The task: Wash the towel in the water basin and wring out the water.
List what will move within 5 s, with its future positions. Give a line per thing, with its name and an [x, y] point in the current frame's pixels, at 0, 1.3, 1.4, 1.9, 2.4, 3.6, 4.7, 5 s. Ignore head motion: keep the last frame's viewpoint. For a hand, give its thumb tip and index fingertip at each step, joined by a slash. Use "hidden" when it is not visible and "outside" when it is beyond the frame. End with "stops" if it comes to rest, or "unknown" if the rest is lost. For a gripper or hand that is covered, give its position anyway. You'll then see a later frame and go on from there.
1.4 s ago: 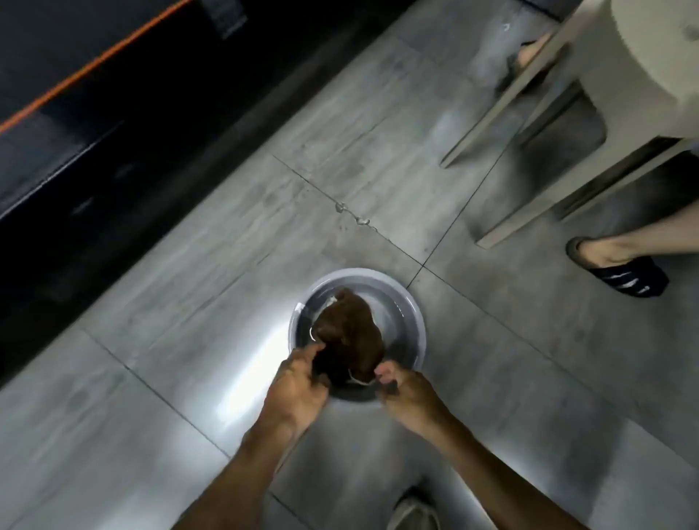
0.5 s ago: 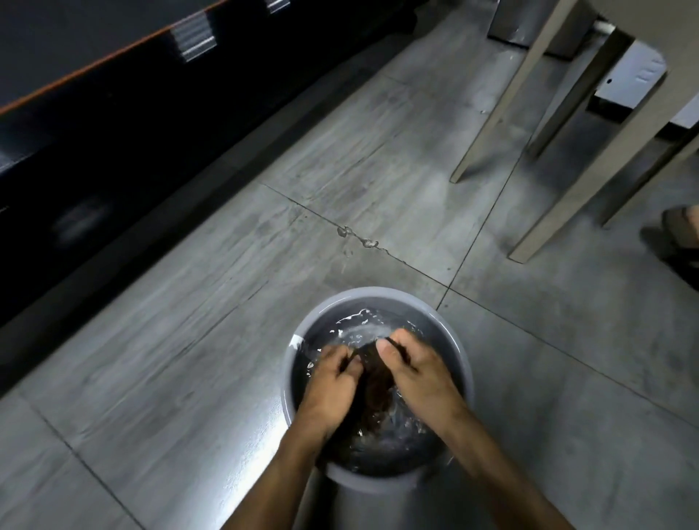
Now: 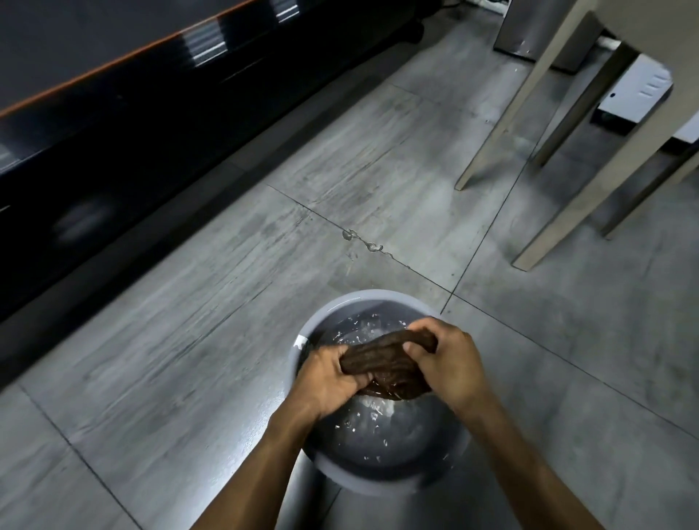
brown towel with white trim: [388, 364] [377, 373] [376, 367] [371, 381] [366, 383] [372, 380] [386, 342] [389, 363]
left hand: [371, 378]/[368, 366] [368, 345]/[359, 351] [377, 381]/[360, 342] [357, 350]/[381, 360] [352, 343]/[358, 358] [353, 346]/[351, 353] [372, 366]/[383, 344] [368, 377]/[383, 352]
right hand: [407, 343]/[406, 333] [383, 347]/[391, 345] [392, 357]/[399, 341] [360, 362]/[364, 354] [370, 353]/[374, 359] [381, 369]/[393, 357] [412, 332]/[393, 323] [392, 325]/[392, 344]

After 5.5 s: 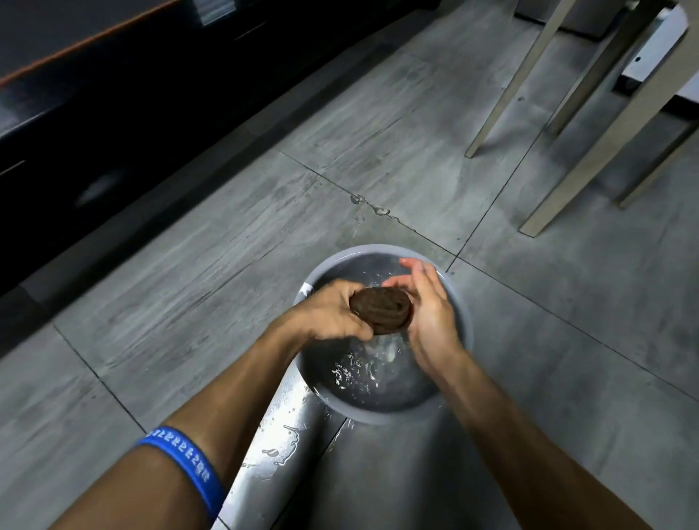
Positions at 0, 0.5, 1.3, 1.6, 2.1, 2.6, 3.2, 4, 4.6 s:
brown towel with white trim: [380, 309] [400, 327] [379, 328] [369, 333] [360, 329] [360, 323] [365, 267] [350, 126] hidden
left hand: [371, 341]/[378, 318] [378, 324]/[408, 284] [374, 343]/[383, 342] [362, 364]/[365, 363] [358, 368]/[350, 354] [364, 362]/[350, 344] [325, 270]/[356, 251] [284, 151]/[295, 102] unknown
right hand: [405, 268]/[395, 266] [384, 346]/[376, 329] [381, 331]/[373, 301] [385, 348]/[372, 315] [375, 321]/[368, 314] [371, 307]/[369, 307] [359, 286]/[369, 277] [408, 41]/[408, 139] unknown

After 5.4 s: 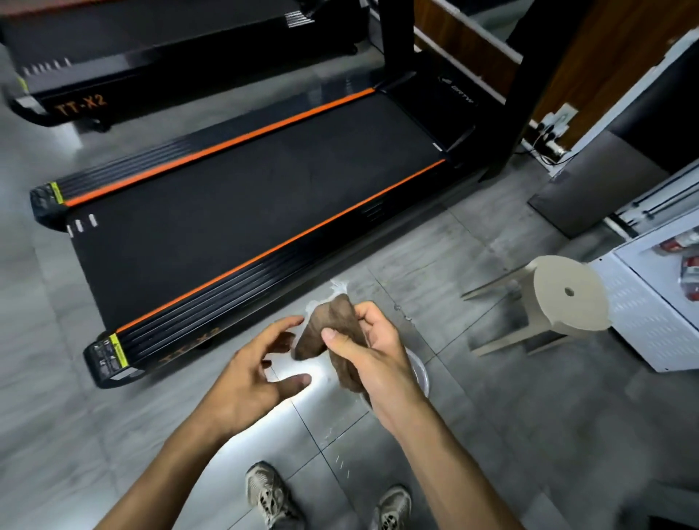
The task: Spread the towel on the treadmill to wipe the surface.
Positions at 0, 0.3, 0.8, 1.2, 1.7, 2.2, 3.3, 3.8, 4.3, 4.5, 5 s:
brown towel with white trim: [331, 333] [199, 329] [126, 275] [130, 224] [126, 156] [160, 142] [278, 164] [281, 161] [298, 158] [301, 163] [304, 167]
left hand: [309, 381]/[302, 327] [207, 323]/[208, 326] [53, 221]/[92, 220] [67, 158]/[87, 156] [74, 125]/[94, 128] [131, 132]/[144, 133] [255, 165]/[257, 158] [263, 157]/[264, 153] [277, 158]/[277, 154] [281, 160]/[281, 158] [283, 161]/[282, 158]
right hand: [317, 332]/[329, 328] [214, 299]/[223, 280] [189, 253]/[196, 266] [176, 234]/[168, 252] [177, 149]/[177, 150] [193, 141]/[195, 137] [314, 157]/[310, 156] [317, 148]/[312, 151] [324, 144]/[319, 145] [321, 150]/[318, 149] [328, 161]/[323, 154]

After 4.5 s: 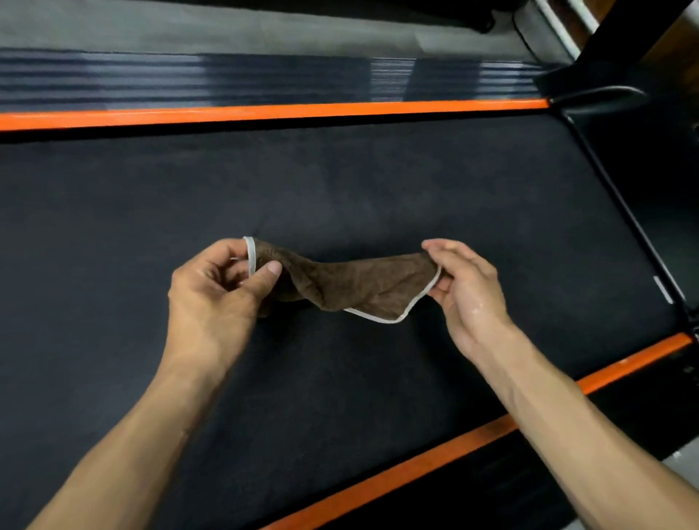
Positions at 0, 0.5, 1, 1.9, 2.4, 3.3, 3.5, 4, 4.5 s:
brown towel with white trim: [349, 284] [353, 287] [392, 269] [451, 275] [506, 269] [541, 214] [549, 210] [508, 265] [529, 242]
left hand: [276, 263]/[278, 255] [288, 259]/[283, 250] [316, 236]/[312, 244] [462, 235]/[475, 227] [523, 224]/[536, 225] [481, 266]/[474, 228] stops
right hand: [429, 251]/[422, 245] [428, 274]/[421, 250] [477, 235]/[469, 234] [468, 252]/[469, 232] [502, 247]/[492, 216] [532, 217]/[529, 199] [538, 214]/[540, 195] [513, 277]/[499, 261] [520, 258]/[509, 239]

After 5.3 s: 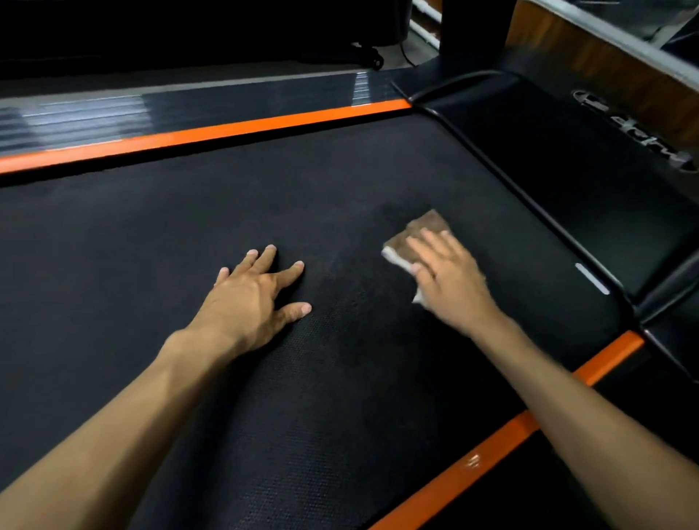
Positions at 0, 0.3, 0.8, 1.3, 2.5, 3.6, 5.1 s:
brown towel with white trim: [421, 249] [407, 355] [518, 255] [454, 334] [446, 340] [447, 199] [398, 193]
left hand: [310, 302]/[301, 255] [310, 301]/[302, 254] [313, 299]/[303, 253] [311, 299]/[300, 252] [349, 309]/[318, 255] [361, 305]/[349, 227] [361, 304]/[347, 226]
right hand: [414, 279]/[411, 257] [418, 380]/[390, 345] [501, 270]/[500, 250] [452, 352]/[437, 319] [448, 364]/[431, 327] [447, 199]/[442, 180] [404, 201]/[384, 186]

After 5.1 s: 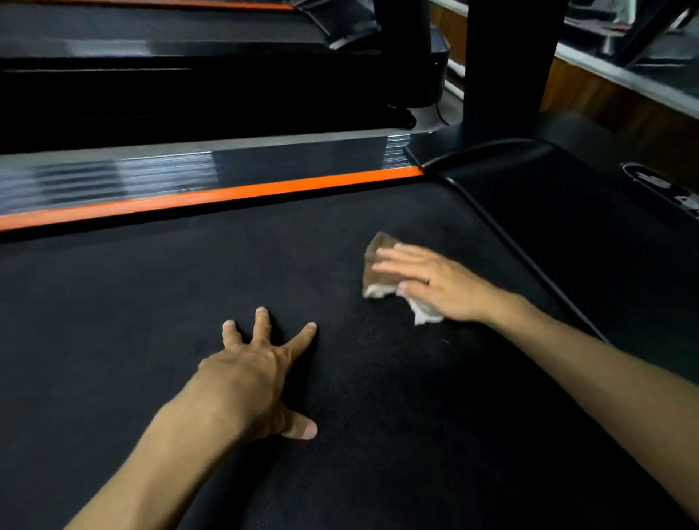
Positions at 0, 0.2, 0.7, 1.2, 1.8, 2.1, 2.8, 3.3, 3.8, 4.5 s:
brown towel with white trim: [393, 273] [429, 219] [381, 250] [426, 206] [380, 246] [423, 212] [403, 251] [380, 349] [494, 269] [578, 439]
right hand: [400, 284]/[378, 264] [424, 222]/[418, 202] [382, 265]/[367, 235] [426, 211]/[424, 198] [399, 256]/[368, 237] [421, 222]/[412, 201] [420, 266]/[394, 241] [409, 380]/[369, 351] [501, 283]/[485, 249] [592, 462]/[551, 408]

